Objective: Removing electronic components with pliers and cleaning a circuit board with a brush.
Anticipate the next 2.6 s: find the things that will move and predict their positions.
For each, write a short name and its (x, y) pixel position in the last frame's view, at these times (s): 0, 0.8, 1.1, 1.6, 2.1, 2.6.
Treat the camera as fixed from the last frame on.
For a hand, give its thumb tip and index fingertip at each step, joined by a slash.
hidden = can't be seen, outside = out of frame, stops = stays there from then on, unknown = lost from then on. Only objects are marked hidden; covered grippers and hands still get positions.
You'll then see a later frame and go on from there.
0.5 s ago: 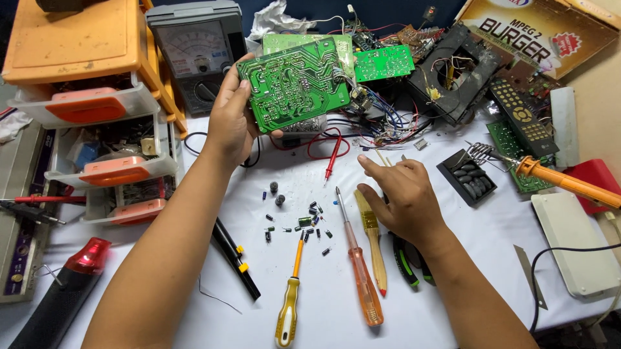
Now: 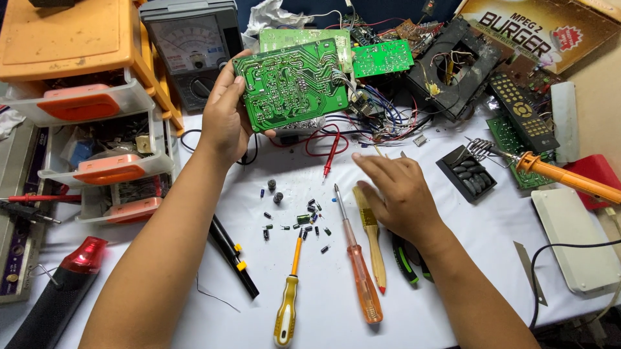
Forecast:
dark green circuit board: (291, 84) (296, 87) (296, 87) (296, 87) (298, 90) (299, 97)
right hand: (365, 181)/(356, 156) (361, 184)/(349, 165) stops

